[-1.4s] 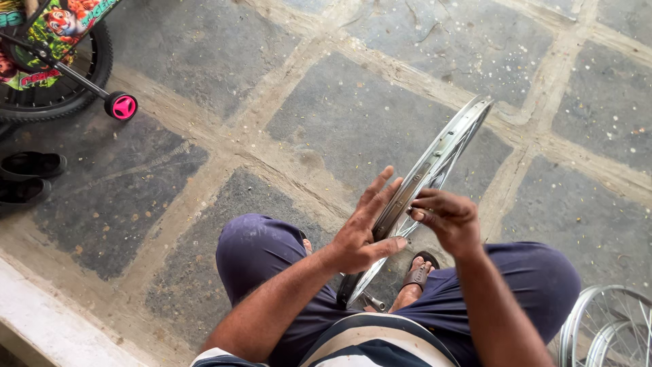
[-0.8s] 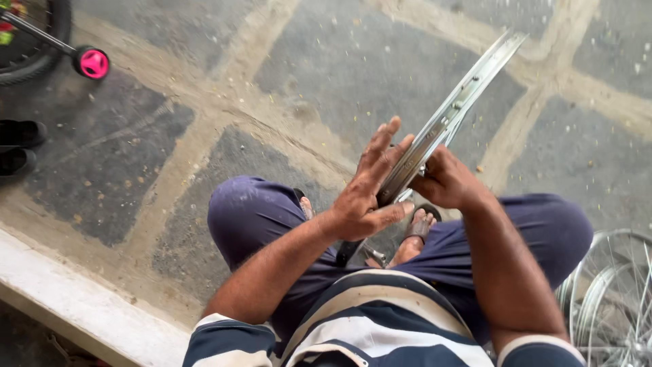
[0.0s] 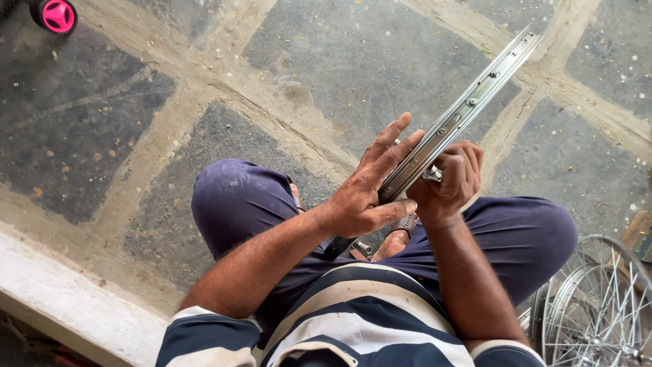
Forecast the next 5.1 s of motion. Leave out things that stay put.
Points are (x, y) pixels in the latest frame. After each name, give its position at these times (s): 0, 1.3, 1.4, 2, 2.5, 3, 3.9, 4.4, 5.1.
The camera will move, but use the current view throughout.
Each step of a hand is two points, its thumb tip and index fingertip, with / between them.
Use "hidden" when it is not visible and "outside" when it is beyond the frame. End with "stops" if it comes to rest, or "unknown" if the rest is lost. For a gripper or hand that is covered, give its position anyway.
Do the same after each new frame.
small metal spoke wrench: (433, 174) (434, 170) (433, 170) (427, 172) (433, 166) (431, 169) (429, 179) (428, 184) (418, 180)
left hand: (410, 207)/(416, 134) (414, 213)/(420, 138) (416, 215)/(420, 138) (407, 207)/(413, 134) (413, 209)/(415, 136) (429, 200)/(426, 115) (404, 218)/(395, 148) (415, 214)/(411, 148) (405, 212)/(405, 148)
right hand: (412, 154)/(431, 167) (427, 171)/(420, 145) (434, 174)/(420, 150) (403, 172)/(424, 159) (419, 185)/(410, 156) (412, 165)/(436, 139) (434, 162)/(419, 137) (394, 171)/(427, 171) (398, 183)/(411, 158)

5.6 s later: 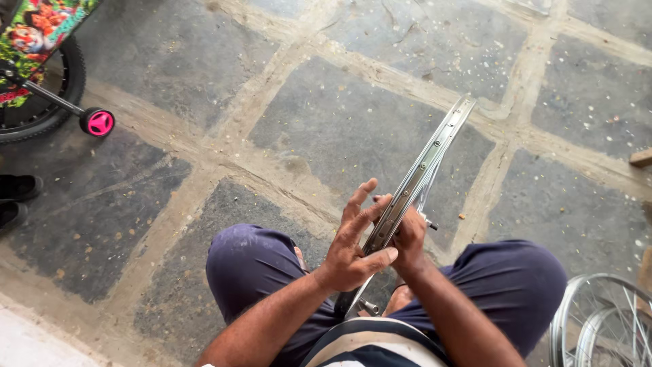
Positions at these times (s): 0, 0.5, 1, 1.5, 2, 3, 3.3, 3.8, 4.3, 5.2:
silver spoked bicycle wheel: (411, 191) (410, 189) (411, 189) (407, 179) (409, 178) (416, 183) (418, 181) (424, 184) (407, 182) (407, 178)
small metal spoke wrench: (400, 224) (401, 230) hidden hidden hidden (410, 237) (413, 237) (416, 238) (404, 229) hidden
left hand: (393, 254)/(389, 198) (387, 254)/(384, 198) (386, 252)/(384, 197) (396, 253)/(385, 194) (396, 256)/(387, 201) (398, 260)/(390, 205) (400, 261)/(392, 206) (402, 264)/(393, 211) (409, 204)/(407, 135) (394, 254)/(382, 192)
right hand: (377, 219)/(385, 202) (375, 223)/(394, 213) (399, 219)/(382, 205) (404, 224)/(392, 209) (411, 221)/(401, 207) (379, 226)/(405, 224) (414, 238)/(410, 223) (386, 227)/(407, 213) (392, 231)/(409, 208) (383, 203)/(403, 212)

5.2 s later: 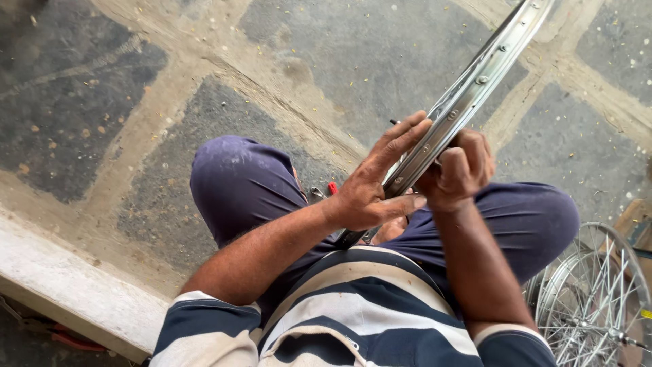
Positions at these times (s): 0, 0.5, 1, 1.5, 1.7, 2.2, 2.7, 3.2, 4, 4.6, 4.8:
silver spoked bicycle wheel: (455, 112) (447, 115) (448, 116) (452, 112) (452, 113) (451, 116) (453, 128) (449, 128) (455, 137) (462, 134) (453, 128)
left hand: (418, 203)/(419, 128) (418, 207)/(415, 134) (418, 205)/(417, 132) (417, 207)/(416, 134) (418, 205)/(417, 135) (415, 205)/(420, 133) (416, 210)/(418, 141) (417, 212)/(420, 139) (462, 171)/(456, 78) (419, 203)/(432, 129) (426, 206)/(431, 128)
right hand: (412, 140)/(434, 154) (426, 140)/(432, 126) (403, 157)/(429, 159) (415, 149)/(421, 136) (431, 176)/(421, 163) (436, 170)/(436, 158) (407, 168)/(416, 140) (409, 161)/(401, 157) (426, 158)/(424, 145) (426, 174)/(433, 160) (439, 150)/(427, 149)

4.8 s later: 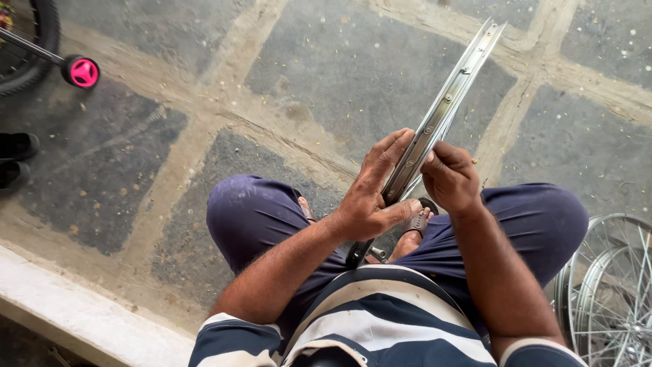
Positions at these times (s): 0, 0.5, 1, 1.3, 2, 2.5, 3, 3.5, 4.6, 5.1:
silver spoked bicycle wheel: (428, 133) (431, 125) (432, 127) (429, 126) (433, 127) (434, 125) (418, 131) (425, 133) (428, 142) (434, 146)
left hand: (417, 207)/(407, 135) (420, 204)/(405, 135) (419, 208)/(408, 144) (416, 208)/(403, 143) (413, 207)/(408, 141) (416, 208)/(404, 141) (396, 187)/(401, 108) (400, 209)/(399, 141) (416, 218)/(403, 147) (416, 222)/(404, 155)
right hand: (427, 157)/(416, 157) (408, 175)/(408, 155) (433, 179)/(425, 161) (400, 181)/(407, 162) (408, 183)/(405, 161) (405, 179)/(411, 160) (433, 175)/(435, 164) (419, 168)/(416, 149) (401, 160)/(417, 163) (405, 188)/(400, 163)

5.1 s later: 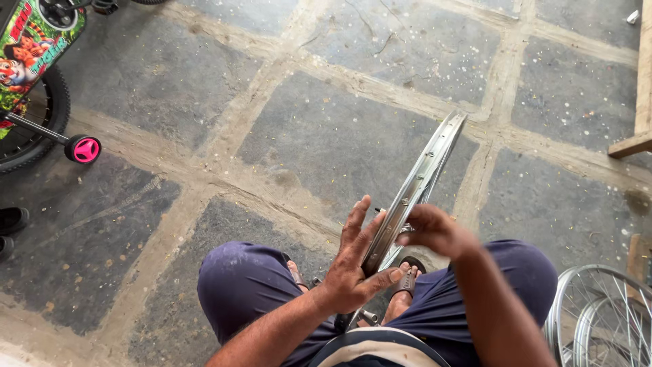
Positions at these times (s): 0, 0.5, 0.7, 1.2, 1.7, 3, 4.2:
right hand: (387, 242)/(381, 220) (373, 219)/(377, 201) (393, 247)/(381, 223) (394, 230)/(405, 222) (388, 229)/(395, 207) (384, 220)/(397, 215) (375, 227)/(377, 215)

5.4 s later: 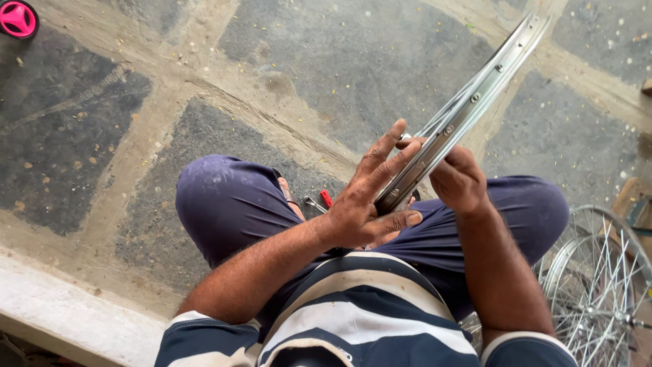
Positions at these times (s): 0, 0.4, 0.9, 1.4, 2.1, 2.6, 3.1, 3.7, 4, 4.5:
silver spoked bicycle wheel: (449, 129) (452, 131) (434, 121) (439, 126) (443, 124) (442, 122) (440, 133) (447, 128) (447, 126) (451, 135)
small metal spoke wrench: hidden hidden (423, 160) (437, 162) (433, 172) (433, 174) (432, 175) (431, 173) hidden hidden
left hand: (420, 219)/(412, 150) (419, 224)/(412, 152) (421, 190)/(406, 108) (398, 201)/(405, 134) (417, 214)/(407, 142) (416, 210)/(406, 139) (414, 219)/(406, 148) (411, 213)/(406, 141) (409, 211)/(402, 140) (405, 212)/(400, 141)
right hand: (438, 162)/(416, 147) (433, 184)/(419, 154) (426, 173)/(426, 157) (424, 168)/(434, 156) (404, 150)/(427, 156) (409, 157)/(405, 136) (404, 150)/(429, 166) (416, 161)/(434, 147) (400, 168)/(395, 138) (407, 166)/(397, 140)

